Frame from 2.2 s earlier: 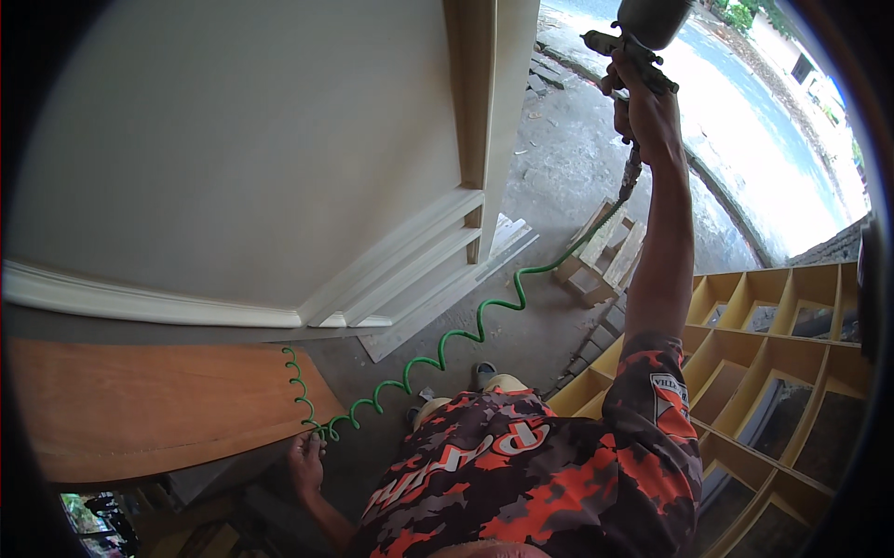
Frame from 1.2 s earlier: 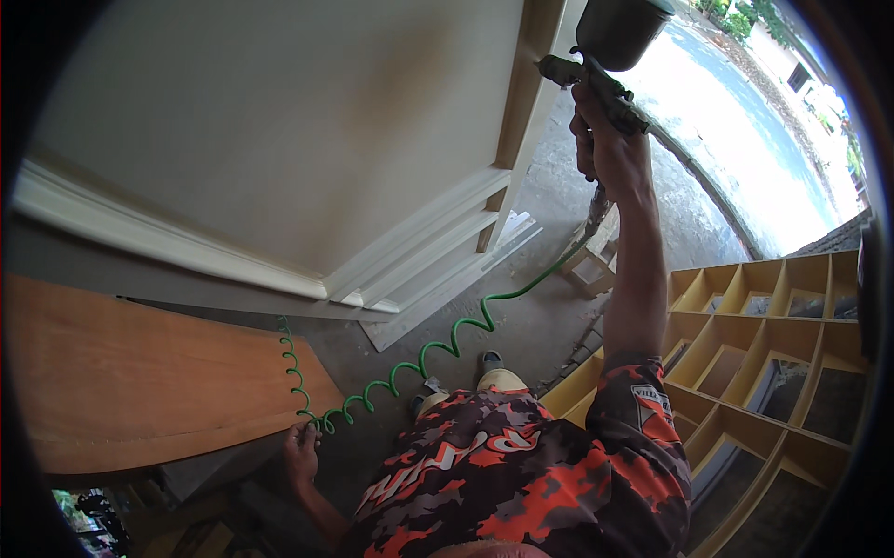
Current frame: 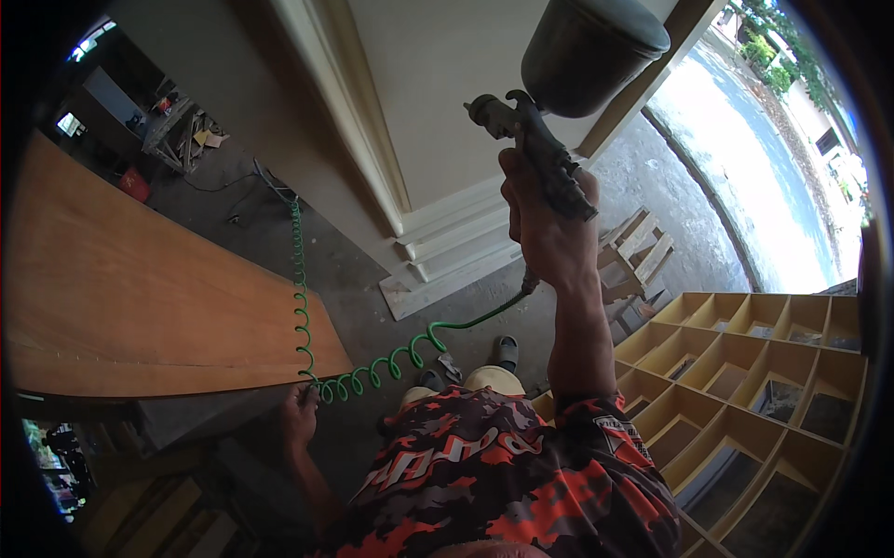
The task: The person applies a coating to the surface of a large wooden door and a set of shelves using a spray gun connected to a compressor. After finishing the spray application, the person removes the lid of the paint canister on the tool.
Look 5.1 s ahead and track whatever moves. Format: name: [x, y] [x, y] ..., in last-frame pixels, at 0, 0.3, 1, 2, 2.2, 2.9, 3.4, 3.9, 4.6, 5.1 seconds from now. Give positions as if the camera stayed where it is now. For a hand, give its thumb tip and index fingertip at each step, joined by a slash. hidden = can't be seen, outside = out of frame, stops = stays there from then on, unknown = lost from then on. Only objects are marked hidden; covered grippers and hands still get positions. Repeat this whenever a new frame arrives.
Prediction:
metal spray gun with paint cup: [534, 128] [466, 151] [244, 230] [489, 94] [561, 76] [658, 67] [693, 69] [735, 74] [750, 82] [753, 83]
round gray paint cup lid: [623, 20] [563, 8] hidden outside outside outside [725, 17] [769, 39] hidden hidden
green coiled air hose: [363, 374] [344, 382] [319, 396] [360, 372] [371, 365] [407, 341] [430, 332] [488, 311] [501, 298] [495, 308]
left hand: [313, 390]/[314, 392] [304, 392]/[305, 393] [296, 398]/[296, 397] [308, 379]/[309, 379] [312, 377]/[314, 378] [327, 367]/[325, 363] [339, 363]/[337, 360] [352, 365]/[350, 365] [373, 368]/[367, 371] [373, 370]/[370, 377]
right hand: [503, 157]/[505, 177] [427, 190]/[439, 202] [243, 280]/[272, 274] [491, 113]/[487, 167] [559, 93]/[553, 140] [650, 72]/[650, 106] [683, 69]/[684, 101] [729, 80]/[724, 97] [743, 80]/[737, 100] [754, 87]/[742, 108]

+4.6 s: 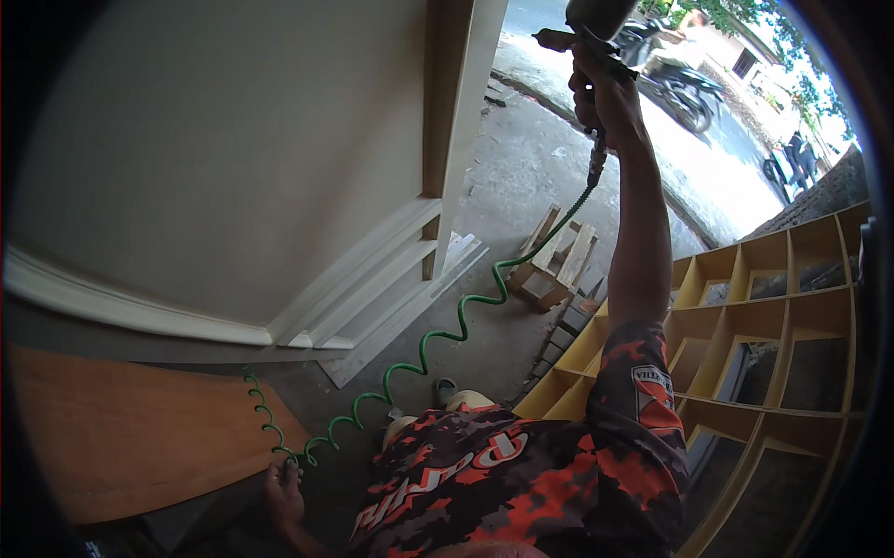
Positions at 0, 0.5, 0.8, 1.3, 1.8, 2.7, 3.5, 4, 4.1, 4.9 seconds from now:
metal spray gun with paint cup: [591, 45] [583, 48] [598, 48] [576, 65] [525, 91] [277, 243] [167, 398] [142, 435] [141, 440] [229, 336]
round gray paint cup lid: hidden hidden hidden outside outside [213, 99] [71, 375] [70, 414] [70, 428] [110, 263]
green coiled air hose: [391, 372] [387, 383] [389, 372] [382, 385] [344, 412] [287, 454] [268, 476] [267, 478] [268, 477] [286, 461]
left hand: [292, 464]/[291, 465] [292, 465]/[294, 469] [293, 463]/[295, 467] [284, 465]/[287, 469] [259, 469]/[262, 473] [243, 476]/[247, 478] [238, 479]/[239, 480] [242, 480]/[242, 480] [242, 479]/[243, 479] [244, 473]/[247, 474]
right hand: [579, 47]/[579, 77] [583, 53]/[576, 91] [577, 52]/[579, 82] [564, 73]/[563, 109] [511, 106]/[507, 143] [277, 268]/[299, 291] [182, 418]/[187, 416] [152, 460]/[154, 453] [150, 464]/[152, 459] [236, 356]/[252, 367]

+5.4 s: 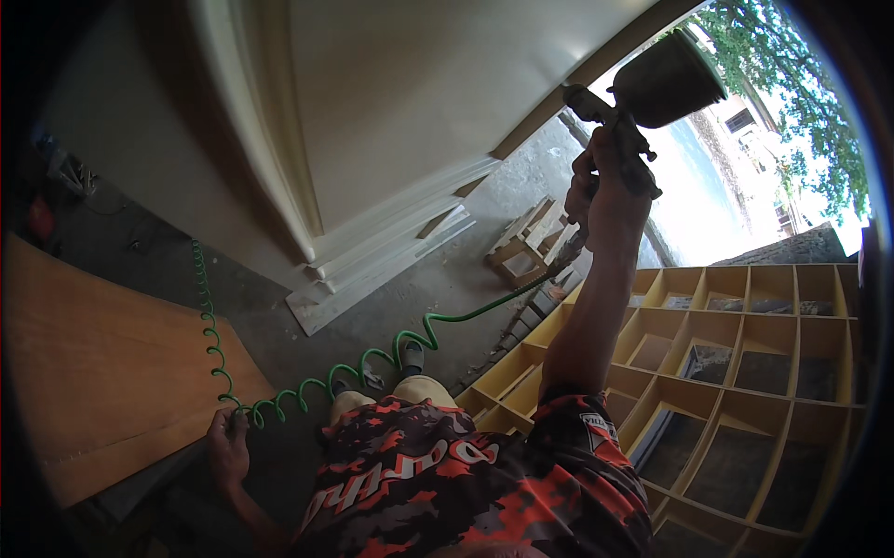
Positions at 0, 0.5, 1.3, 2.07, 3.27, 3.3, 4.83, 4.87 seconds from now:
metal spray gun with paint cup: [622, 123] [649, 108] [679, 102] [666, 97] [605, 95] [600, 93] [221, 448] [219, 452]
round gray paint cup lid: [703, 63] [707, 67] [722, 81] [716, 65] [700, 37] [699, 32] [187, 376] [182, 380]
green coiled air hose: [313, 385] [357, 348] [393, 316] [373, 331] [296, 383] [293, 384] hidden hidden
left hand: [241, 414]/[241, 419] [250, 405]/[252, 408] [265, 399]/[270, 401] [254, 400]/[260, 405] [227, 416]/[231, 421] [226, 416]/[231, 420] [195, 451]/[194, 434] [197, 460]/[195, 442]
right hand: [599, 130]/[583, 161] [631, 107]/[622, 129] [671, 101]/[662, 117] [657, 97]/[643, 117] [588, 113]/[573, 138] [582, 115]/[567, 142] [241, 491]/[228, 476] [241, 489]/[228, 474]

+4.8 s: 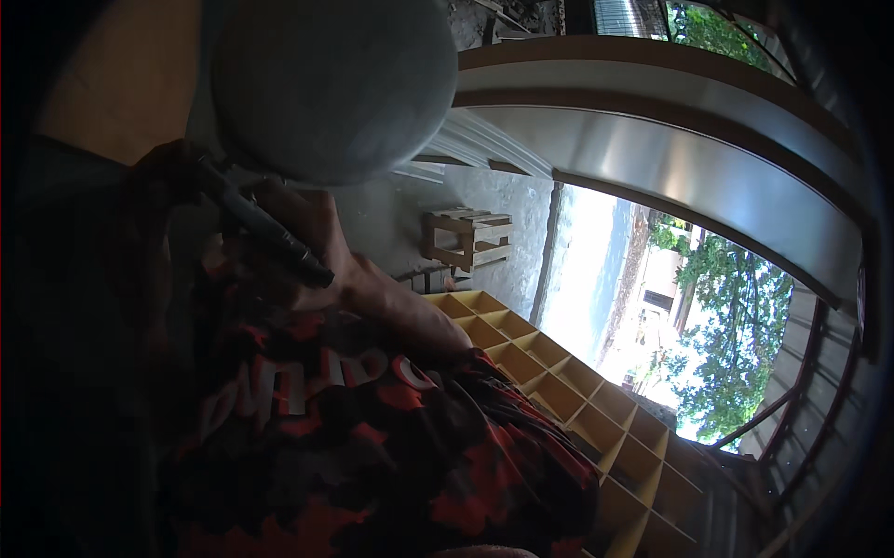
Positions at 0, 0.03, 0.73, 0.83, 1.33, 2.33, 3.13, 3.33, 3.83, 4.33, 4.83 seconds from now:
metal spray gun with paint cup: [258, 195] [238, 199] [156, 255] [148, 254] [155, 236] [173, 238] [183, 262] [194, 253] [214, 132] outside outside
round gray paint cup lid: [335, 77] [307, 72] [111, 169] [108, 168] [97, 169] [112, 212] [111, 263] [86, 240] hidden [159, 122] outside
green coiled air hose: hidden hidden [249, 164] [235, 162] [287, 129] [260, 111] [258, 134] [248, 127] outside outside outside
left hand: [159, 176]/[167, 152] [152, 191]/[159, 166] [126, 290]/[123, 265] [122, 294]/[120, 268] [112, 254]/[122, 240] [117, 299]/[119, 141] [118, 313]/[121, 182] [97, 324]/[78, 150] unknown
right hand: [234, 275]/[228, 241] [228, 272]/[221, 238] [200, 302]/[179, 269] [197, 303]/[181, 272] [209, 295]/[184, 267] [200, 267]/[186, 247] [212, 292]/[199, 276] [223, 287]/[201, 268] [205, 183]/[204, 169] outside outside

